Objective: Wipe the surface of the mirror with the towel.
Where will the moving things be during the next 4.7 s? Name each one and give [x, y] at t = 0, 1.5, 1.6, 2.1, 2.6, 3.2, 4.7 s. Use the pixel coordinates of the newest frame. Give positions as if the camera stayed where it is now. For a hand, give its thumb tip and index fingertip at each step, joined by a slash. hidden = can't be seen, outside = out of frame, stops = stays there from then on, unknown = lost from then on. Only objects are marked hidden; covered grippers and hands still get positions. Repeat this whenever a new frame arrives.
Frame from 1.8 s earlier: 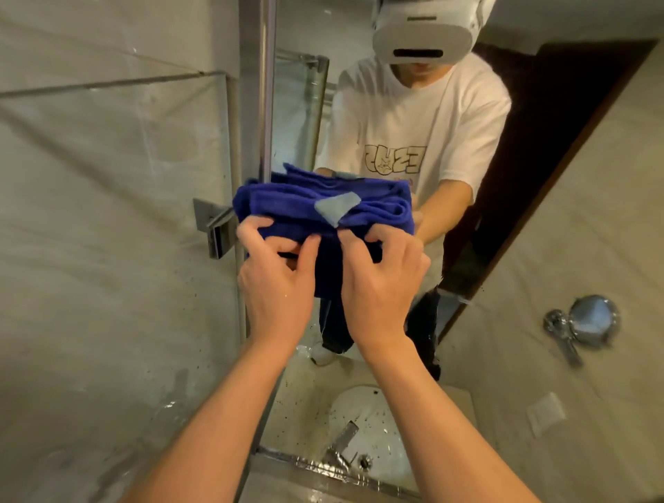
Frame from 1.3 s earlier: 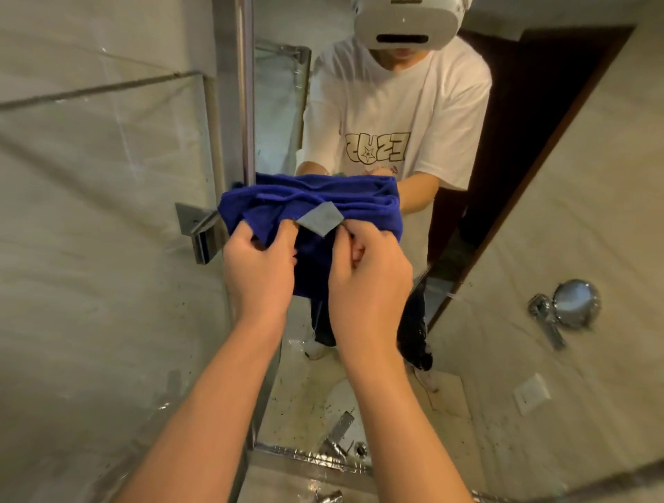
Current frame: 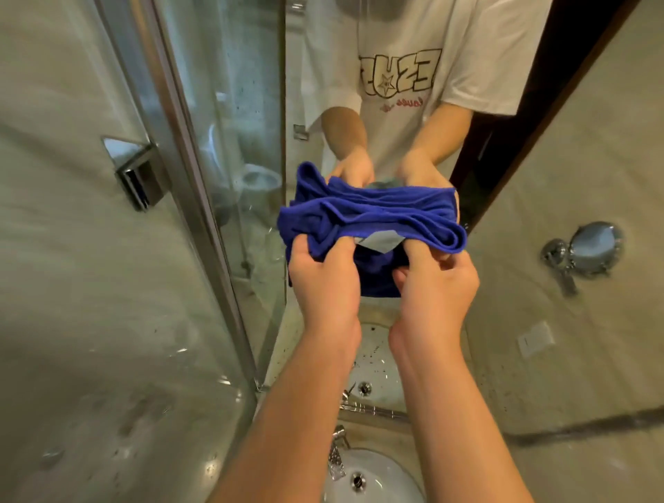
blue towel: [371, 236] [542, 250] [582, 257] [620, 262] outside outside outside
left hand: [349, 240]/[341, 227] [516, 239]/[512, 234] [561, 250]/[566, 252] [597, 261]/[602, 263] outside outside outside
right hand: [399, 234]/[415, 238] [580, 248]/[593, 238] [623, 263]/[643, 253] outside outside outside outside

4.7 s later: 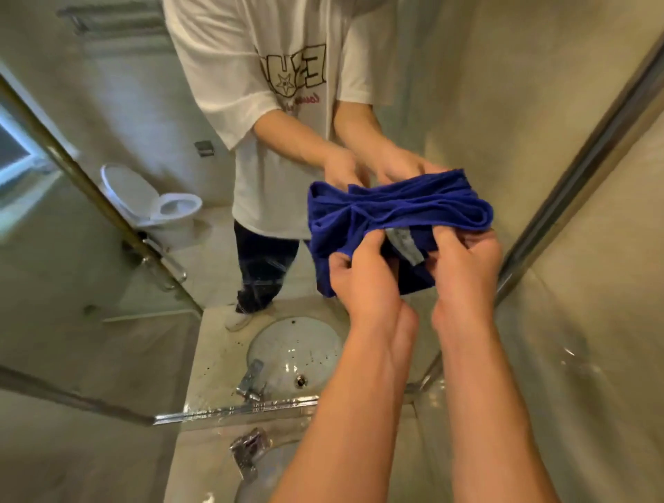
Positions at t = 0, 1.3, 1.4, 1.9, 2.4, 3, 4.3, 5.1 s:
blue towel: [396, 230] [117, 282] [75, 289] outside outside outside outside outside
left hand: [386, 235]/[364, 241] [98, 285]/[84, 281] [55, 290]/[47, 280] outside outside outside outside outside
right hand: [426, 214]/[435, 204] [144, 271]/[158, 259] [104, 278]/[120, 266] outside outside outside outside outside

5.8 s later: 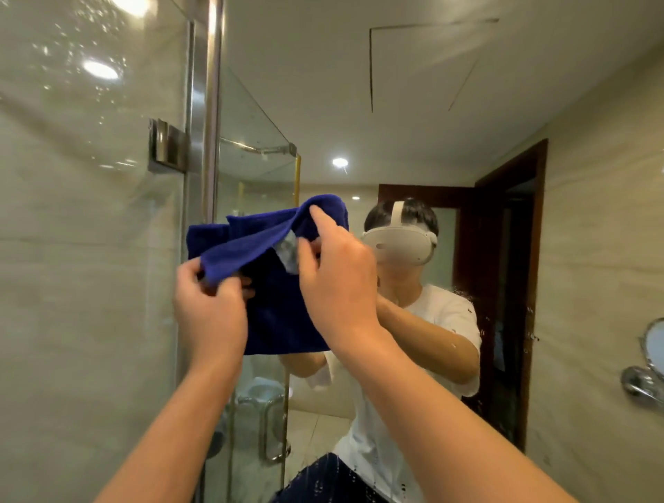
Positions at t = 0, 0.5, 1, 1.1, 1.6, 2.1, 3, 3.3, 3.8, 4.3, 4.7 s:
blue towel: [272, 275] [267, 276] [340, 272] [364, 277] [364, 286] [448, 284] [649, 290] outside outside outside outside
left hand: [226, 273]/[229, 265] [242, 256]/[233, 243] [333, 266]/[310, 245] [358, 271]/[330, 245] [349, 275]/[329, 255] [442, 286]/[417, 250] [663, 283]/[627, 238] outside outside outside outside
right hand: [297, 235]/[304, 208] [294, 229]/[302, 196] [366, 264]/[368, 239] [392, 259]/[399, 231] [393, 258]/[424, 238] [496, 266]/[485, 267] outside outside outside outside outside

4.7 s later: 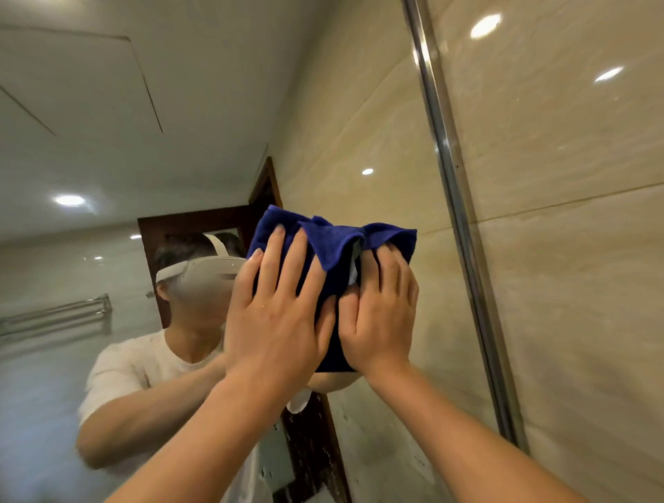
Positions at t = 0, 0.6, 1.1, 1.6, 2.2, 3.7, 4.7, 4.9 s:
blue towel: [332, 282] [335, 270] [112, 254] [71, 316] outside hidden outside outside
left hand: [326, 294]/[312, 246] [326, 286]/[316, 233] [96, 277]/[67, 209] [46, 345]/[6, 281] outside/[6, 296] unknown
right hand: [352, 281]/[361, 246] [355, 270]/[369, 237] [141, 241]/[167, 200] [109, 409]/[121, 316] [45, 372]/[90, 346] unknown

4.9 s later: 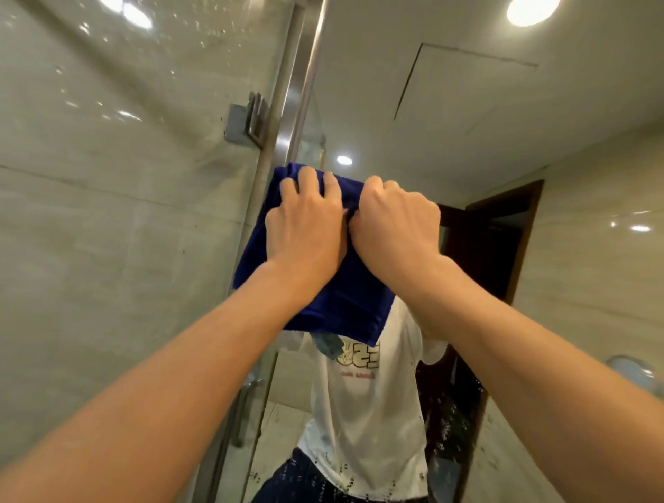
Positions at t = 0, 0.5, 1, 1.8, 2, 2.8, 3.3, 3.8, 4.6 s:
blue towel: [327, 259] [327, 247] [321, 328] [390, 323] [414, 280] [315, 376] [419, 299] [479, 390] [506, 382]
left hand: [338, 205]/[321, 175] [322, 230]/[312, 193] [317, 307]/[311, 270] [388, 307]/[386, 263] [417, 264]/[417, 220] [309, 365]/[300, 322] [415, 283]/[412, 239] [487, 385]/[483, 335] [522, 383]/[521, 335]
right hand: [365, 206]/[373, 204] [352, 218]/[356, 204] [340, 307]/[345, 270] [411, 304]/[417, 267] [440, 258]/[453, 222] [328, 366]/[337, 328] [440, 282]/[456, 249] [508, 377]/[522, 346] [545, 381]/[569, 348]

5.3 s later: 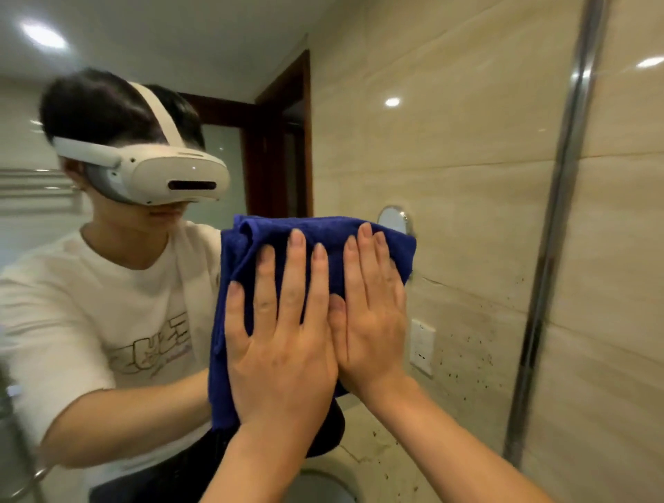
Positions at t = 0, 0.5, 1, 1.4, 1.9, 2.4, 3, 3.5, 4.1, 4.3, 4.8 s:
blue towel: [309, 309] [395, 242] [451, 226] [441, 236] [487, 225] [489, 279] [505, 278] [445, 337] [442, 297] [443, 274] [442, 282]
left hand: [321, 296]/[306, 241] [410, 232]/[409, 178] [470, 219]/[478, 172] [448, 229]/[462, 185] [511, 223]/[527, 184] [510, 282]/[527, 246] [535, 281]/[551, 249] [451, 336]/[463, 301] [449, 292]/[455, 259] [452, 268]/[454, 231] [448, 281]/[452, 247]
right hand: [340, 284]/[358, 235] [419, 230]/[438, 189] [472, 216]/[495, 189] [460, 226]/[485, 201] [511, 221]/[529, 201] [511, 278]/[529, 260] [531, 278]/[546, 263] [457, 331]/[485, 309] [464, 293]/[485, 270] [462, 268]/[480, 235] [467, 280]/[484, 252]

